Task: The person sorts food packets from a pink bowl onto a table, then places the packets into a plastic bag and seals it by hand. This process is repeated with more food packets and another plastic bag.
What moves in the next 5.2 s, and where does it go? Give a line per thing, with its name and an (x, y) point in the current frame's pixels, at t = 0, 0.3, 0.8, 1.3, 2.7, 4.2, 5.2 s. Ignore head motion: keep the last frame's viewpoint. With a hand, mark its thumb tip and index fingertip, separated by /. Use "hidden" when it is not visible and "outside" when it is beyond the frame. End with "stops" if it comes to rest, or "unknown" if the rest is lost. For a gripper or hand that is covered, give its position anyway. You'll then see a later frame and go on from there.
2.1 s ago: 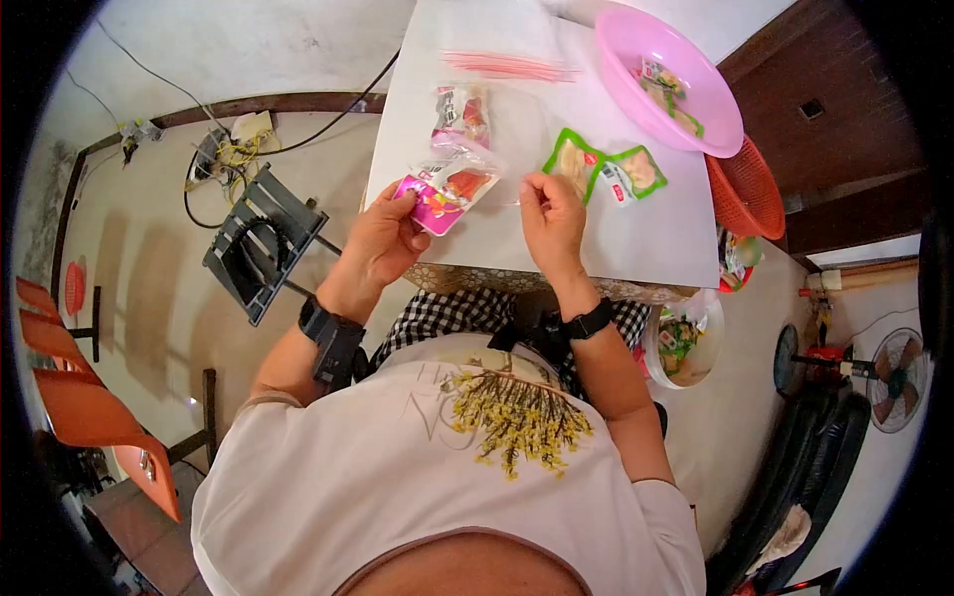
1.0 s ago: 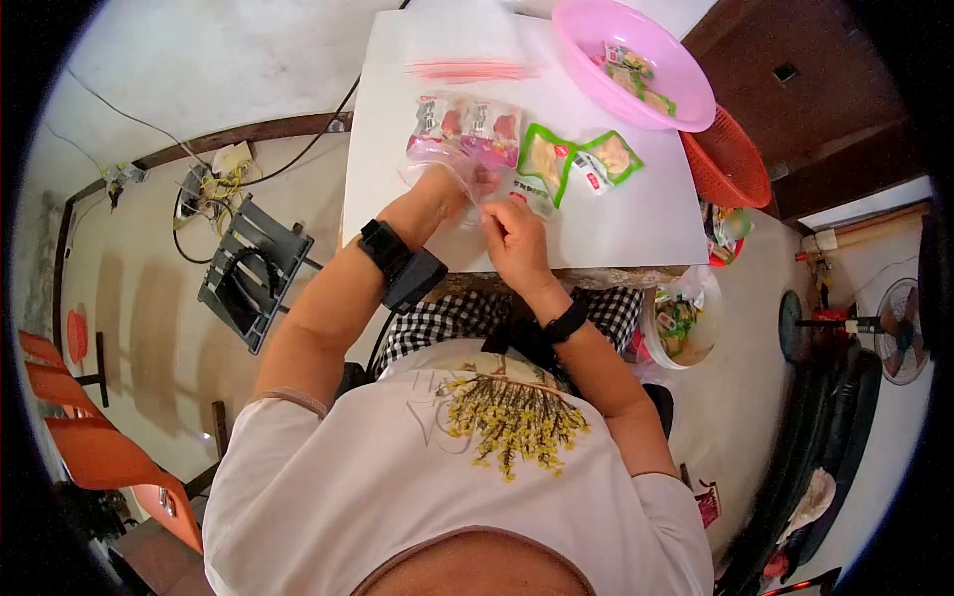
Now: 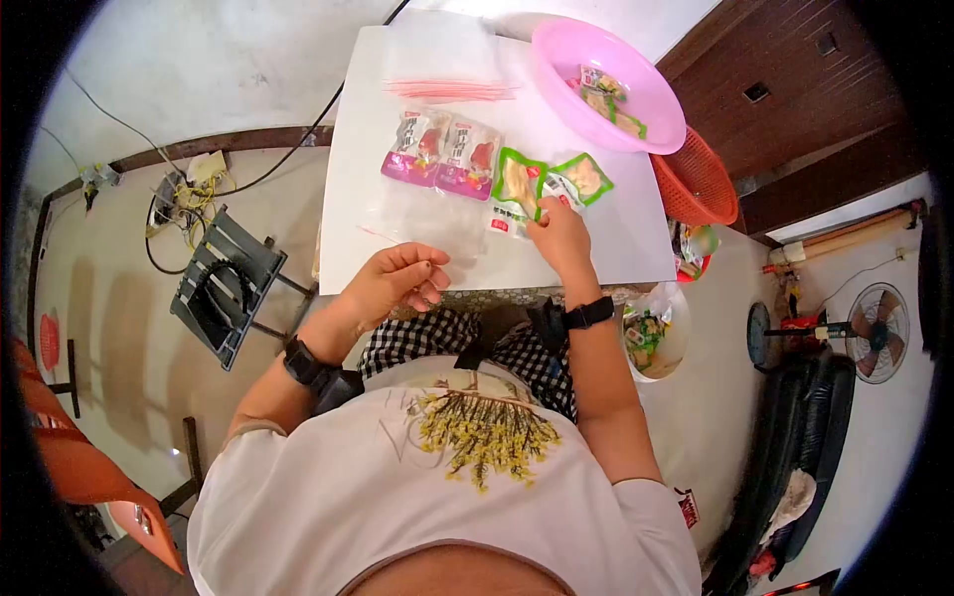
green food packet: (516, 192) (515, 195) (514, 245) (428, 251) (409, 240) (478, 155) (478, 155)
green food packet: (578, 182) (578, 182) (578, 182) (578, 182) (578, 182) (578, 182) (428, 207)
left hand: (425, 264)/(442, 261) (442, 272)/(457, 269) (471, 287)/(478, 288) (394, 272)/(408, 252) (387, 258)/(395, 243) (465, 222)/(476, 211) (424, 234)/(433, 211)
right hand: (526, 237)/(541, 215) (500, 260)/(520, 210) (521, 294)/(525, 290) (464, 318)/(476, 304) (453, 222)/(459, 218) (510, 215)/(523, 196) (448, 277)/(436, 253)

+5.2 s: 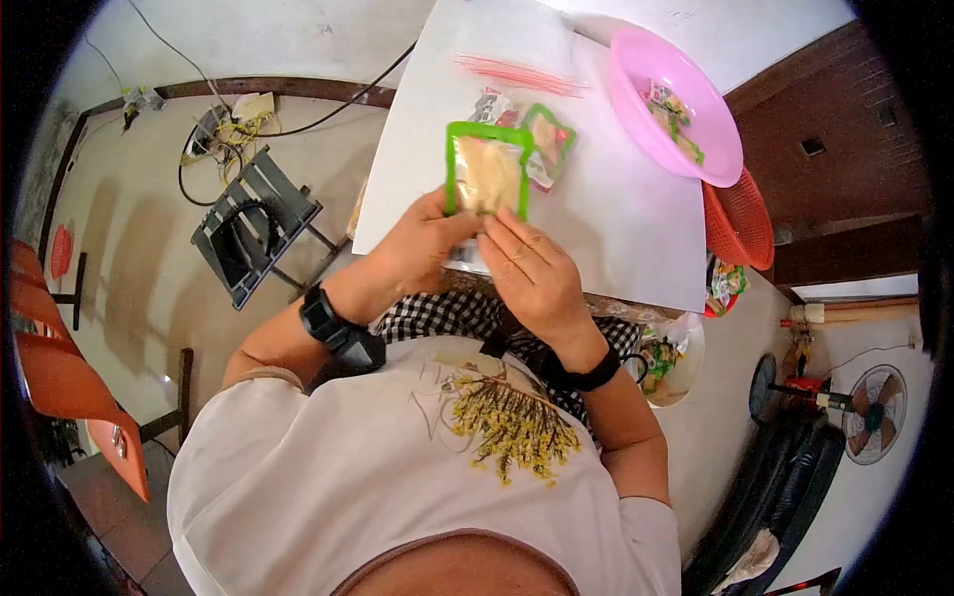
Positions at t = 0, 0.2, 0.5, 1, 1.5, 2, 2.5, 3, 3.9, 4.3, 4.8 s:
clear zip bag: (522, 152) (522, 152) (498, 167) (505, 154) (504, 150) (504, 147) (501, 149) (493, 159) stops
green food packet: (486, 186) (389, 178) (413, 255) (492, 187) (490, 153) (500, 129) (502, 116) stops
green food packet: (668, 104) (668, 104) (668, 104) (668, 104) (668, 104) (668, 104) (668, 104) (668, 104) (666, 99) (682, 96) (657, 85)
left hand: (479, 213)/(491, 192) (388, 206)/(395, 190) (402, 275)/(414, 257) (483, 205)/(489, 204) (480, 181)/(491, 167) (497, 143)/(489, 119) (497, 144)/(493, 125) (471, 238)/(485, 218) (476, 262)/(489, 248) (475, 263)/(488, 248) (479, 263)/(491, 240)
right hand: (495, 261)/(489, 235) (502, 249)/(516, 215) (512, 222)/(520, 213) (516, 211)/(518, 199) (503, 207)/(506, 198) (507, 207)/(509, 197) (504, 206)/(504, 198) (561, 188)/(572, 174) (670, 116)/(670, 99) (683, 105)/(679, 101) (663, 106)/(644, 90)

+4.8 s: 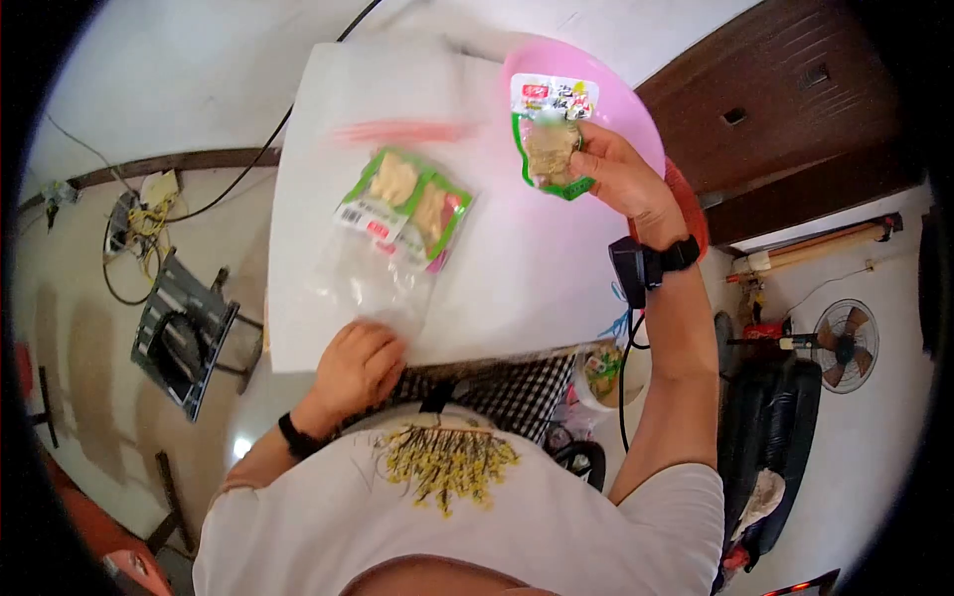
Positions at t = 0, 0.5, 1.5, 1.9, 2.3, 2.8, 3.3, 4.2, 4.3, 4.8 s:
clear zip bag: (391, 241) (391, 241) (391, 241) (391, 241) (388, 236) (391, 239) (385, 245) (380, 264) (380, 262) (407, 245)
green food packet: (553, 134) (424, 390) (377, 383) (333, 380) (348, 335) (381, 278) (391, 230) (395, 226) (395, 226) hidden
left hand: (394, 362)/(399, 341) (404, 399)/(410, 372) (353, 392)/(362, 365) (306, 388)/(318, 371) (327, 347)/(336, 331) (361, 291)/(372, 281) (381, 245)/(390, 241) (311, 323)/(322, 308) (300, 320)/(317, 299) (319, 263)/(317, 254)
right hand: (563, 158)/(539, 137) (444, 401)/(423, 380) (427, 370)/(419, 376) (399, 356)/(416, 334) (399, 311)/(404, 309) (396, 309)/(398, 307) (395, 313)/(395, 310) (397, 348)/(396, 342) (397, 342)/(395, 336) (482, 292)/(495, 288)

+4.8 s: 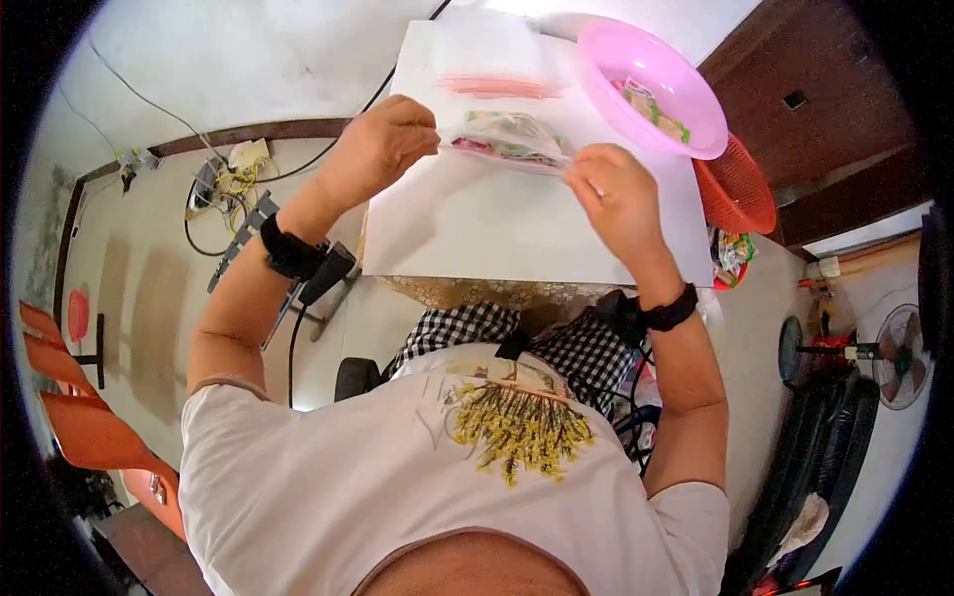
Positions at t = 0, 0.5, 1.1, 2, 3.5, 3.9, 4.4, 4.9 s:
clear zip bag: (507, 142) (527, 170) (530, 187) (527, 198) (526, 193) (537, 206) stops
left hand: (431, 152)/(431, 143) (457, 90)/(449, 90) (460, 117)/(452, 115) (500, 124)/(497, 125) (457, 93)/(462, 90) (532, 130)/(560, 109) (558, 145)/(565, 134) (528, 142)/(519, 141)
right hand: (570, 181)/(580, 178) (623, 137)/(634, 143) (627, 173)/(644, 177) (550, 166)/(555, 113) (549, 145)/(561, 147) (567, 152)/(570, 150) (592, 164)/(596, 162) (591, 177)/(594, 176)

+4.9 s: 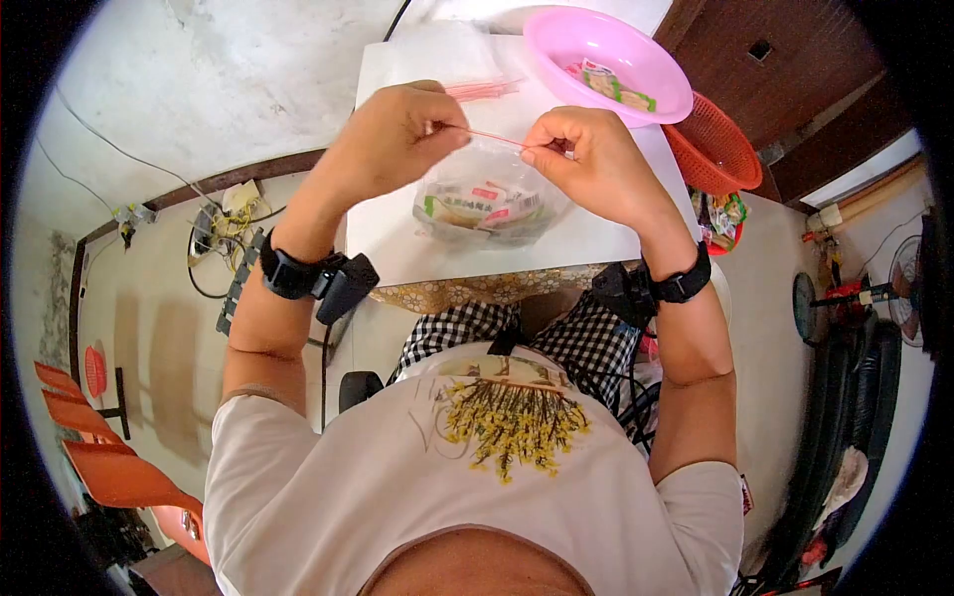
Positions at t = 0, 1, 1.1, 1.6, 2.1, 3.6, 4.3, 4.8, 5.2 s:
clear zip bag: (487, 194) (513, 195) (517, 199) (617, 229) (748, 374) hidden hidden hidden hidden
left hand: (460, 135)/(453, 137) (512, 140)/(518, 138) (514, 142)/(517, 139) (629, 171)/(647, 161) (592, 285)/(617, 257) (594, 293)/(630, 268) (491, 167)/(485, 130) (488, 144)/(468, 114) (485, 144)/(467, 114)
right hand: (527, 156)/(532, 154) (586, 169)/(591, 164) (597, 178)/(601, 171) (626, 197)/(625, 182) (762, 373)/(762, 372) (636, 424)/(640, 412) (719, 204)/(718, 198) (611, 77)/(614, 71) (593, 84)/(597, 77)

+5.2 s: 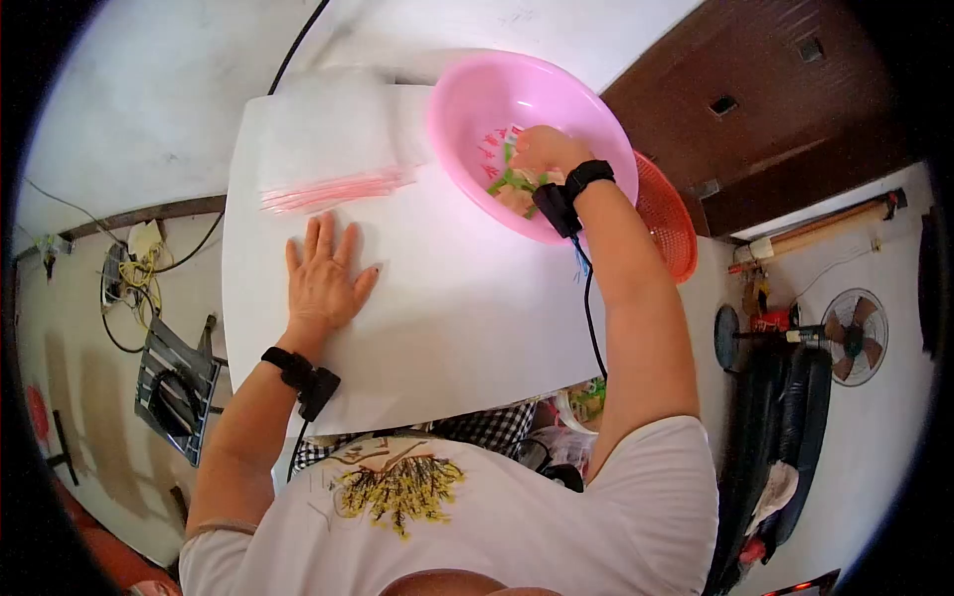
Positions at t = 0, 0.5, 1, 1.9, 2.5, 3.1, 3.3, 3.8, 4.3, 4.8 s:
green food packet: (517, 156) (527, 177) (483, 138) (393, 274) (393, 274) (393, 274) (393, 274) (393, 274) (367, 256) (345, 256)
green food packet: (560, 185) (560, 185) (560, 185) (560, 185) (547, 177) (555, 145) (525, 198) (447, 280) (407, 289) (396, 278)
left hand: (368, 271)/(348, 227) (366, 272)/(343, 233) (364, 274)/(343, 234) (359, 275)/(346, 228) (357, 273)/(345, 228) (359, 275)/(344, 229) (359, 275)/(343, 230) (357, 270)/(345, 232) (314, 253)/(322, 224) (400, 328)/(397, 264)
right hand: (515, 168)/(522, 152) (526, 157)/(527, 148) (507, 148)/(493, 133) (538, 140)/(534, 124) (573, 183)/(571, 172) (576, 151)/(576, 132) (554, 180)/(551, 152) (462, 257)/(472, 227) (398, 315)/(399, 250) (399, 280)/(414, 225)

